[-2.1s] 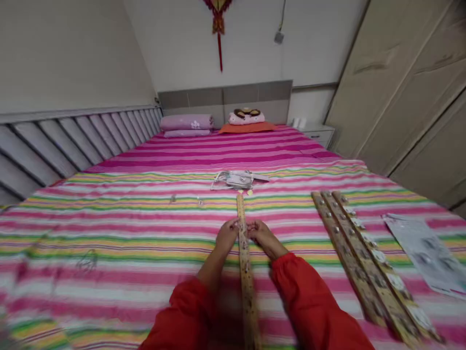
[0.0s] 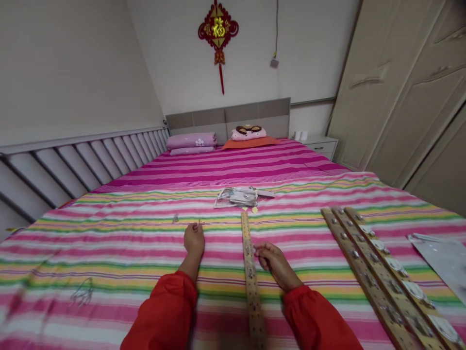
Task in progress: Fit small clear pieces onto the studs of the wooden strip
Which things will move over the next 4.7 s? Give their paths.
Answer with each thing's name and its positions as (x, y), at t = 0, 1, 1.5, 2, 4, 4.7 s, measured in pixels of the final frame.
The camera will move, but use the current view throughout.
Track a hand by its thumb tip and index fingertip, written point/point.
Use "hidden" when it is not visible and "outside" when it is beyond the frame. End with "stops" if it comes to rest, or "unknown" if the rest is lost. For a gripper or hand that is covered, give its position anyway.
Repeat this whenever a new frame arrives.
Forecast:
small clear plastic piece: (199, 224) (239, 258) (248, 248) (246, 226) (245, 230) (247, 236)
left hand: (199, 224)/(199, 225) (242, 258)/(241, 257) (247, 246)/(247, 243) (245, 224)/(243, 225) unknown
right hand: (259, 251)/(256, 247) (253, 254)/(253, 256) (253, 245)/(257, 251) unknown

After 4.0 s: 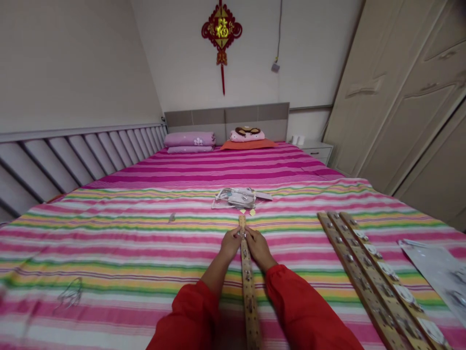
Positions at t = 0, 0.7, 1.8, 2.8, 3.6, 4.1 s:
small clear plastic piece: (242, 231) (244, 242) stops
small clear plastic piece: (172, 218) (171, 219) (202, 268) (217, 297) (245, 322) (257, 301)

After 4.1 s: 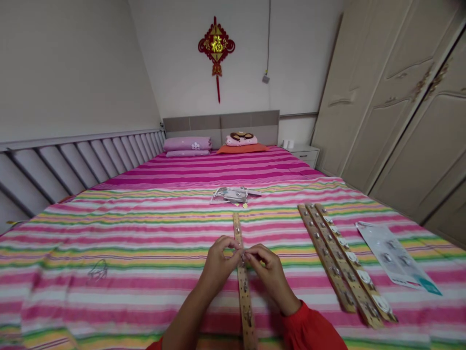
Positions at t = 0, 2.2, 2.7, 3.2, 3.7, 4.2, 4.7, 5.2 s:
small clear plastic piece: (243, 254) (237, 220) stops
right hand: (246, 253)/(244, 255) (239, 222)/(241, 218) (239, 225)/(241, 218) unknown

